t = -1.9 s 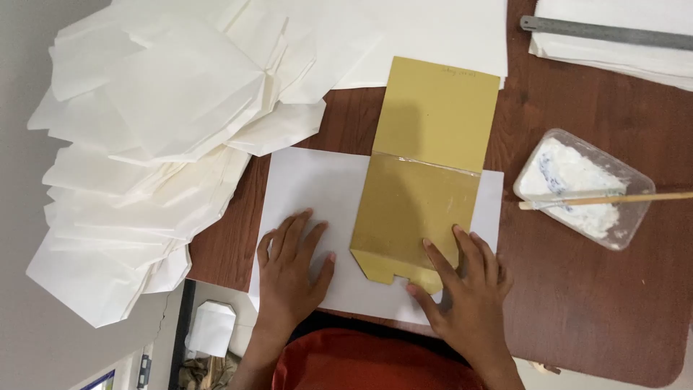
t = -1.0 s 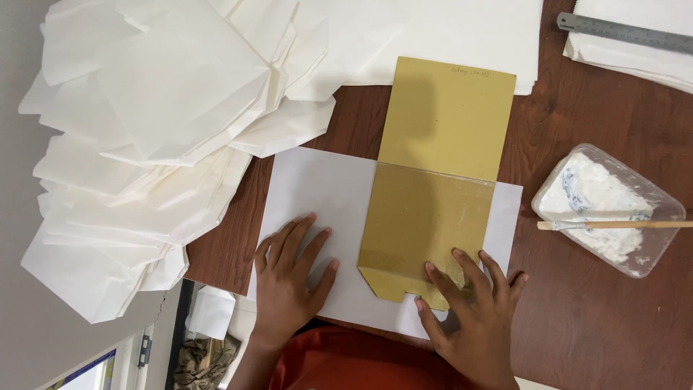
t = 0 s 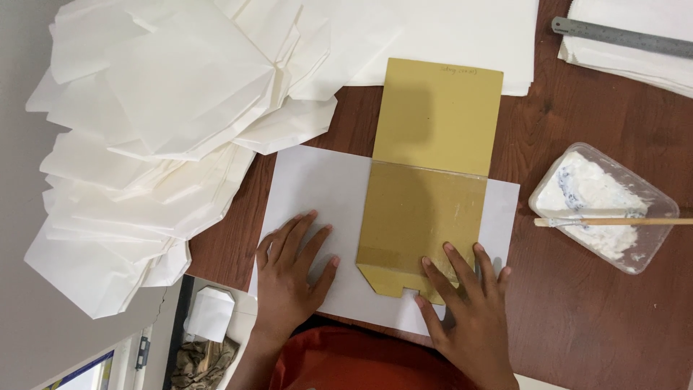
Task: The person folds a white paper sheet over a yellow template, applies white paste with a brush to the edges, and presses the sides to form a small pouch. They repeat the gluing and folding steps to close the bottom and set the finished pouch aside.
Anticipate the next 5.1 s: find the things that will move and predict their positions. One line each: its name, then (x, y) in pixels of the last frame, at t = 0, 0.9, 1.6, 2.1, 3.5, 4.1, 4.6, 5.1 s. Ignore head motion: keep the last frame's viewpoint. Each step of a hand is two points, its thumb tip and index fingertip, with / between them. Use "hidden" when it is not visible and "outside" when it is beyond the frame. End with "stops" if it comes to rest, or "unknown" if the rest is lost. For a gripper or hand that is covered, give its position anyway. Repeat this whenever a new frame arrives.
yellow cardboard template: (428, 177) (439, 163) stops
white paper sheet: (350, 232) (350, 232) (349, 232) (356, 239) (434, 251) (431, 254) stops
left hand: (333, 256)/(329, 230) (333, 255)/(329, 229) (306, 274)/(258, 239) (368, 323)/(384, 318) (430, 318)/(444, 299) (422, 278)/(430, 241) (415, 244)/(439, 196) (413, 261)/(442, 211)
right hand: (419, 298)/(423, 263) (417, 298)/(421, 264) (415, 297)/(422, 264) (424, 302)/(437, 260) (456, 287)/(451, 262) (456, 289)/(460, 257) stops

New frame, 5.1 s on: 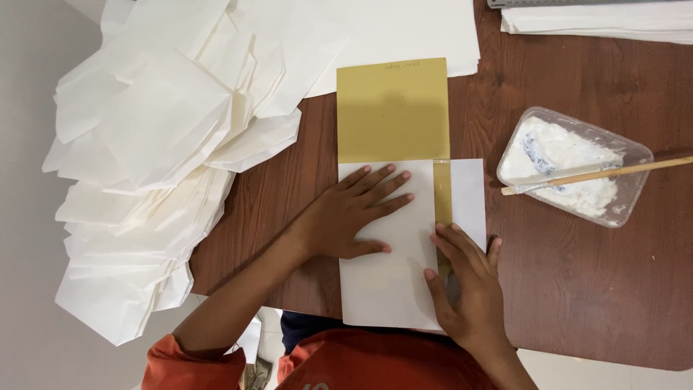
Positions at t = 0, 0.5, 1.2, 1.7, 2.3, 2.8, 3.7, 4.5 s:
white paper sheet: (410, 244) (410, 243) (411, 243) (412, 242) (410, 242) (416, 240) (409, 241) (390, 240)
left hand: (392, 249)/(411, 196) (393, 252)/(413, 198) (392, 249)/(409, 196) (394, 250)/(411, 197) (389, 238)/(412, 200) (390, 208)/(412, 193) (408, 244)/(407, 194) (397, 192)/(427, 180)
right hand: (429, 270)/(432, 239) (429, 269)/(430, 239) (464, 270)/(460, 255) (468, 269)/(454, 266) (464, 270)/(453, 259) (341, 318)/(331, 275) (451, 295)/(478, 260) (435, 312)/(420, 294)

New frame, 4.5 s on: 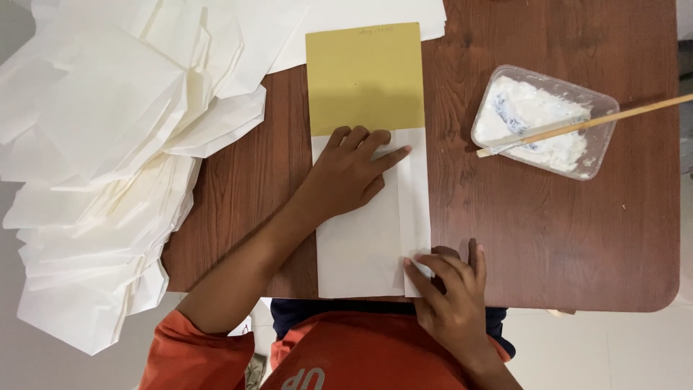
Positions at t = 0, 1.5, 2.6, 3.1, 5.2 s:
long wooden brush: (592, 122) (592, 122) (592, 122) (596, 110) outside
left hand: (375, 165)/(404, 148) (370, 155)/(399, 149) (390, 169)/(383, 137) (391, 171)/(415, 139) (430, 180)/(433, 137)
right hand: (423, 280)/(406, 264) (379, 343)/(391, 256) (453, 267)/(453, 249) (635, 79)/(614, 115) outside

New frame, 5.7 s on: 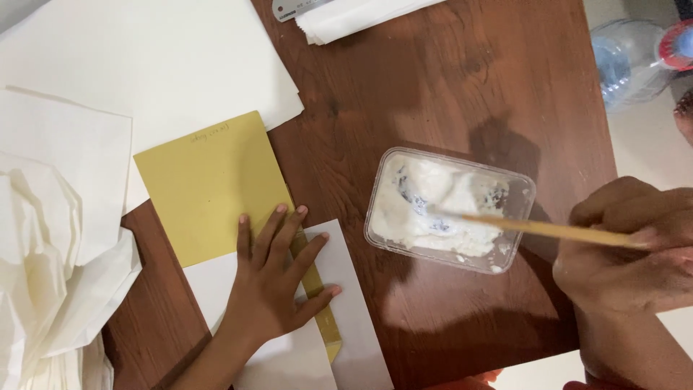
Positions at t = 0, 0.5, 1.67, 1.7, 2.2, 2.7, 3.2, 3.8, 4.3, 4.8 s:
long wooden brush: (590, 235) (555, 240) (411, 348) (408, 347) outside (490, 304) (537, 213) (529, 215) (423, 363) (407, 323)
clear plastic paste tub: (449, 210) (456, 221) (430, 240) (430, 240) (430, 240) (430, 240) (471, 220) (470, 224) (455, 245) (455, 245)
left hand: (339, 285)/(324, 239) (338, 287)/(319, 237) (343, 327)/(307, 235) (343, 327)/(308, 234) (340, 333)/(306, 237) (343, 325)/(308, 235) (342, 333)/(310, 236) (344, 331)/(312, 235) stops
right hand: (640, 203)/(648, 255) (653, 229)/(616, 239) (482, 285)/(488, 286) (481, 289)/(490, 285) outside/(471, 359) (571, 250)/(599, 265) (594, 147)/(616, 186) (597, 141)/(615, 169) (504, 359)/(489, 312) (488, 270)/(482, 265)

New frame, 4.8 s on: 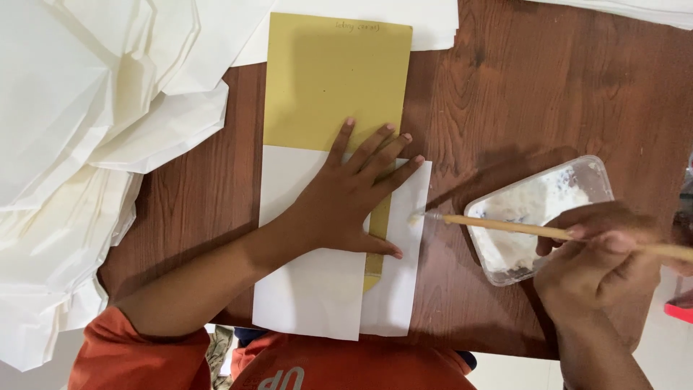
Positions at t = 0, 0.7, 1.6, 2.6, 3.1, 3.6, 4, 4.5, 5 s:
long wooden brush: (563, 234) (562, 249) (642, 212) outside (685, 180) (650, 149) (605, 262) (555, 233) (541, 285)
left hand: (403, 260)/(421, 160) (403, 259)/(420, 157) (409, 260)/(429, 158) (401, 256)/(432, 167) (403, 258)/(432, 168) (404, 256)/(430, 169) (408, 237)/(427, 169) stops
right hand: (618, 228)/(590, 233) (626, 248)/(556, 257) outside (632, 221)/(579, 202) (612, 203)/(560, 198) (583, 191)/(548, 197) (606, 267)/(576, 264) (468, 248)/(466, 243) (443, 297)/(466, 301)

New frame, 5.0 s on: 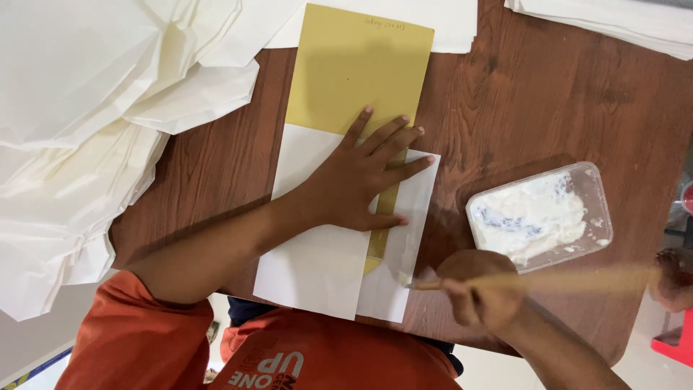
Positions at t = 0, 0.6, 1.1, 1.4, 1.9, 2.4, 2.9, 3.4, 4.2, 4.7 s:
long wooden brush: (536, 282) (546, 287) (677, 209) (666, 167) (660, 164) (645, 153) (562, 255) (526, 277) (515, 305) (529, 281)
left hand: (411, 223)/(431, 161) (410, 221)/(432, 162) (409, 198)/(434, 138) (407, 197)/(432, 142) (405, 196)/(431, 141) (404, 194)/(433, 138) (405, 189)/(421, 129) (405, 197)/(416, 129) (405, 208)/(419, 129) (406, 207)/(420, 128)
right hand: (441, 286)/(462, 295) (450, 278)/(462, 292) (626, 215)/(591, 209) (614, 197)/(565, 207) (606, 185)/(564, 197) (605, 188)/(560, 195) (567, 260)/(544, 255) (461, 274)/(452, 274) (463, 277)/(465, 270) (490, 266)/(481, 261)

